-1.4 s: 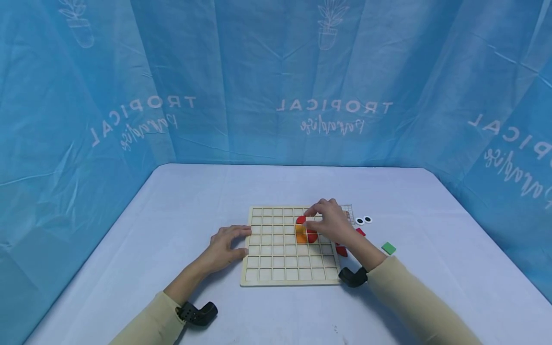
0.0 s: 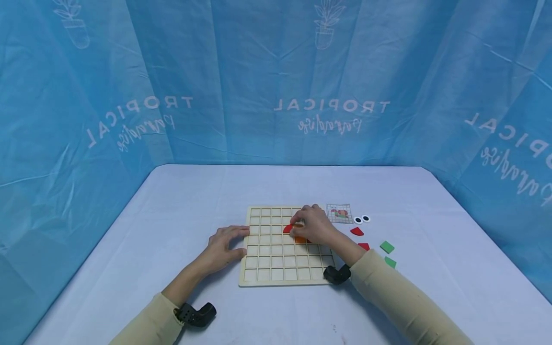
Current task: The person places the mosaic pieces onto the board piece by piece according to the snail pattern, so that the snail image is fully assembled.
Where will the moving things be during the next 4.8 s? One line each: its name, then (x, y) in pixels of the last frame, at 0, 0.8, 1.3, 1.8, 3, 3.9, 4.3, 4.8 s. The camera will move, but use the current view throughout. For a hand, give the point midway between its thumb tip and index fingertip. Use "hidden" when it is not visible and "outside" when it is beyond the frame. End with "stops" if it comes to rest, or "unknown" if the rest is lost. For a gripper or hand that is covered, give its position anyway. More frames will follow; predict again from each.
red quarter-circle mosaic tile: (356, 231) (356, 231) (356, 231) (356, 231) (325, 229) (290, 234) stops
right hand: (284, 228) (323, 221) (345, 229) (347, 232) (321, 231) (285, 236) stops

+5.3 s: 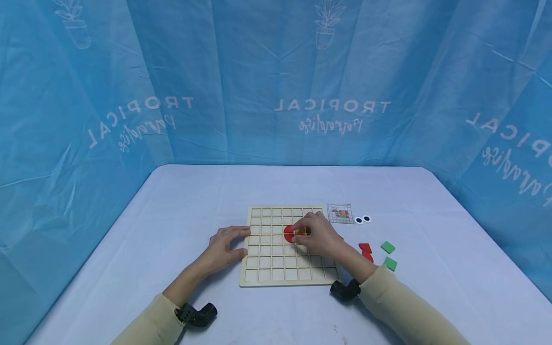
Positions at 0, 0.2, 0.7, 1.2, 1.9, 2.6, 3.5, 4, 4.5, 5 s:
green square mosaic tile: (388, 247) (388, 247) (388, 247) (388, 247) (388, 247) (385, 245) (315, 239) (303, 246) stops
right hand: (286, 235) (296, 229) (342, 226) (374, 240) (379, 246) (378, 244) (310, 239) (298, 246) stops

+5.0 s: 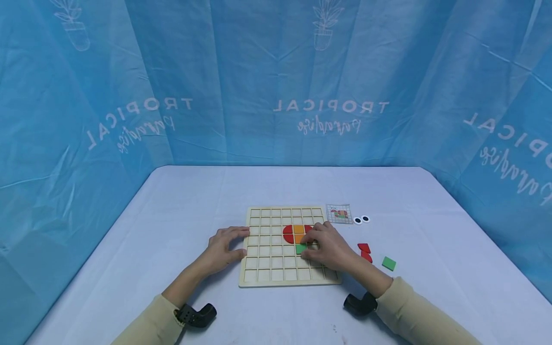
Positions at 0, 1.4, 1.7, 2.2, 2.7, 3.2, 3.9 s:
red quarter-circle mosaic tile: (367, 258) (367, 258) (367, 258) (364, 256) (355, 252) (323, 245) (312, 247)
right hand: (296, 249) (361, 258) (358, 259) (355, 257) (346, 253) (315, 246) (305, 249)

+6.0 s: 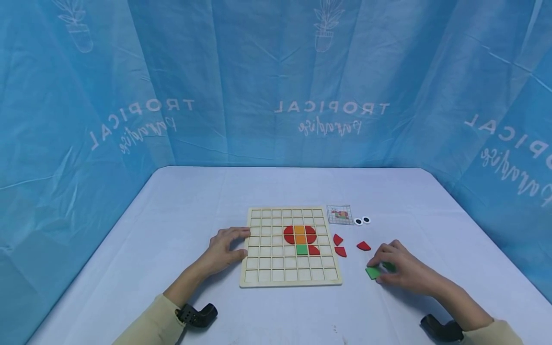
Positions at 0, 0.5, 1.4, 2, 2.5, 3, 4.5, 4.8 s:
green square mosaic tile: (373, 272) (352, 259) (299, 248) (289, 248) stops
right hand: (362, 272) (343, 261) (292, 248) (282, 250) (282, 250) (299, 241) (360, 249) (359, 248)

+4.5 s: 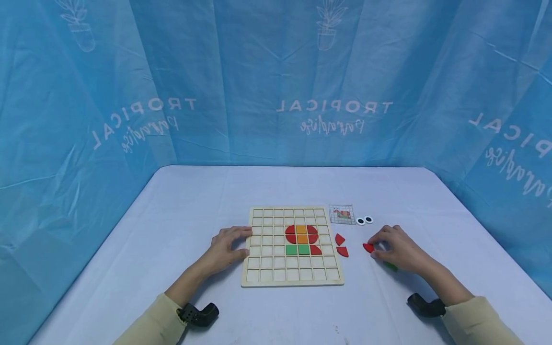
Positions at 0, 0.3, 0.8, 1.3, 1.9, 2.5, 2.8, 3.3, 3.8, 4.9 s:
red quarter-circle mosaic tile: (368, 247) (367, 246) (337, 242) (294, 244) (279, 248) stops
right hand: (362, 249) (361, 248) (329, 245) (289, 247) (273, 250) (274, 249) (275, 248) (318, 239) (368, 254) (384, 261)

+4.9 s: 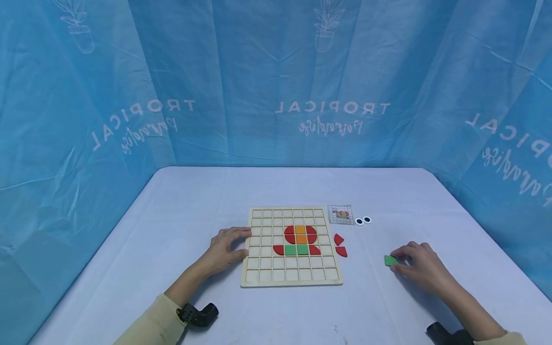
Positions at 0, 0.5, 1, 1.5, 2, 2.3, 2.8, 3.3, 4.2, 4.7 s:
green square mosaic tile: (391, 261) (349, 243) (296, 237) (279, 238) stops
right hand: (383, 261) (343, 244) (291, 237) (274, 238) (272, 238) (273, 238) (293, 232) (329, 238) (339, 248) (336, 249)

